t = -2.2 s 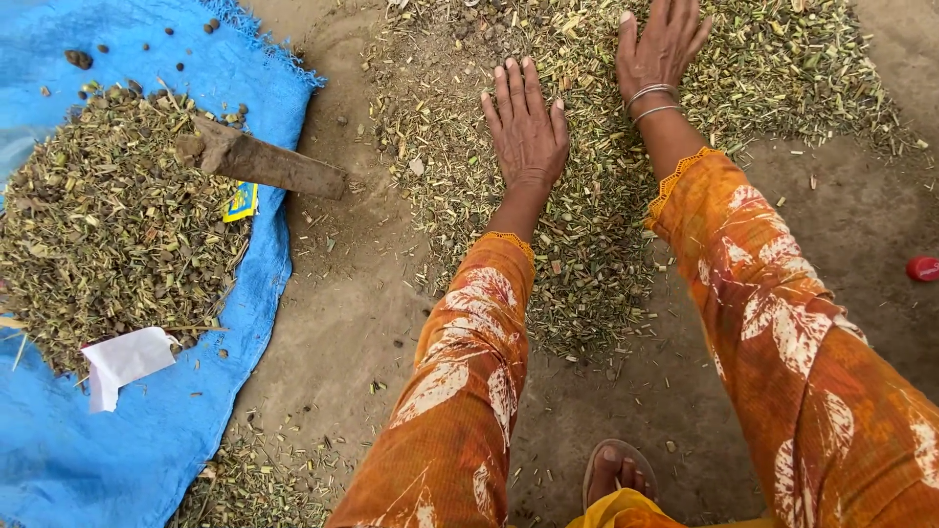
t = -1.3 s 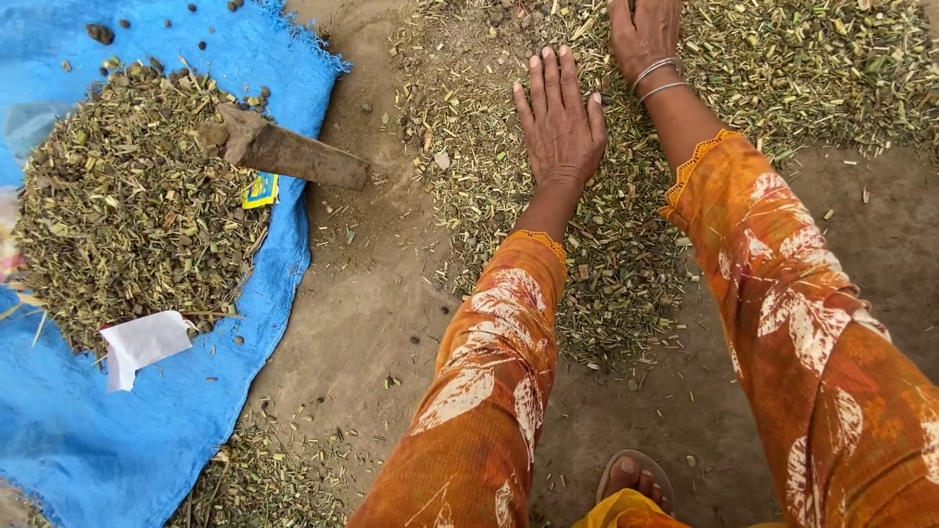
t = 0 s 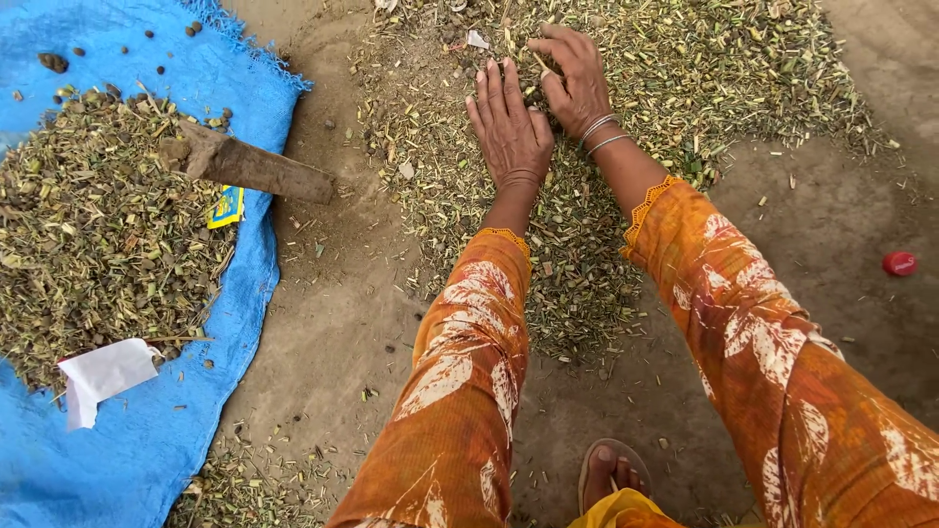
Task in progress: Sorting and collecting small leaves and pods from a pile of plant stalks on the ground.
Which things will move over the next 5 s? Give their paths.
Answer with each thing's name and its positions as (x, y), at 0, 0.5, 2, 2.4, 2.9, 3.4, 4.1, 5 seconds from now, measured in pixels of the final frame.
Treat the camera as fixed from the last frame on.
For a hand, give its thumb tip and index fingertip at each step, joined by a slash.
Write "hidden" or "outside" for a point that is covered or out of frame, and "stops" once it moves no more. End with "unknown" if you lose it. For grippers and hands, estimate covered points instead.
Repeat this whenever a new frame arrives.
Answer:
handful of dried leaves and pods: (534, 82) (538, 143) (524, 175) (514, 175) (463, 170) (374, 161) (174, 196) (106, 225)
left hand: (530, 109)/(505, 57) (531, 162)/(520, 121) (519, 185)/(517, 155) (464, 167)/(490, 138) (393, 160)/(430, 129) (285, 158)/(324, 113) (93, 221)/(102, 166) (36, 247)/(45, 228)
right hand: (554, 80)/(533, 53) (546, 150)/(535, 124) (528, 169)/(518, 152) (549, 140)/(515, 134) (508, 134)/(464, 121) (417, 119)/(355, 105) (183, 142)/(137, 153) (123, 195)/(97, 185)

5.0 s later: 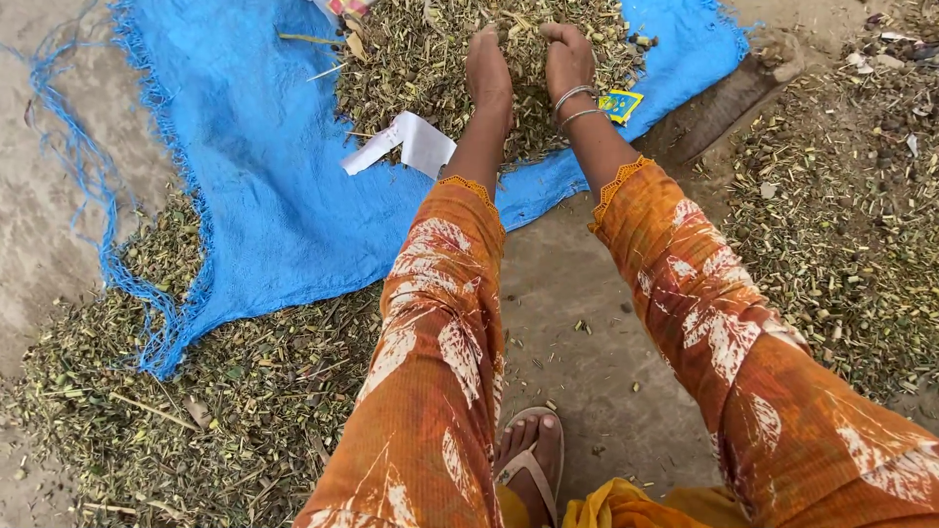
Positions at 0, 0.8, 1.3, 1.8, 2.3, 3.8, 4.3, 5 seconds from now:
left hand: (490, 32)/(489, 23) (537, 96)/(536, 55) (582, 78)/(584, 35) (764, 51)/(755, 30) (900, 192)/(920, 163) outside outside outside
right hand: (558, 40)/(547, 20) (553, 103)/(542, 63) (605, 73)/(596, 21) (805, 68)/(816, 68) outside outside outside outside

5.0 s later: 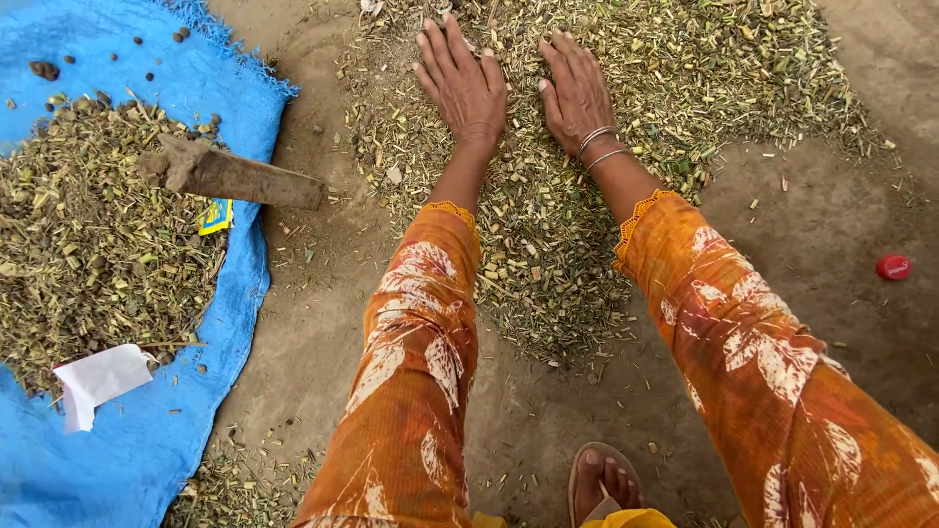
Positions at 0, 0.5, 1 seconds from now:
left hand: (486, 53)/(444, 14) (495, 45)/(497, 6) (496, 47)/(504, 15)
right hand: (545, 80)/(544, 38) (551, 71)/(552, 26) (557, 74)/(556, 23)

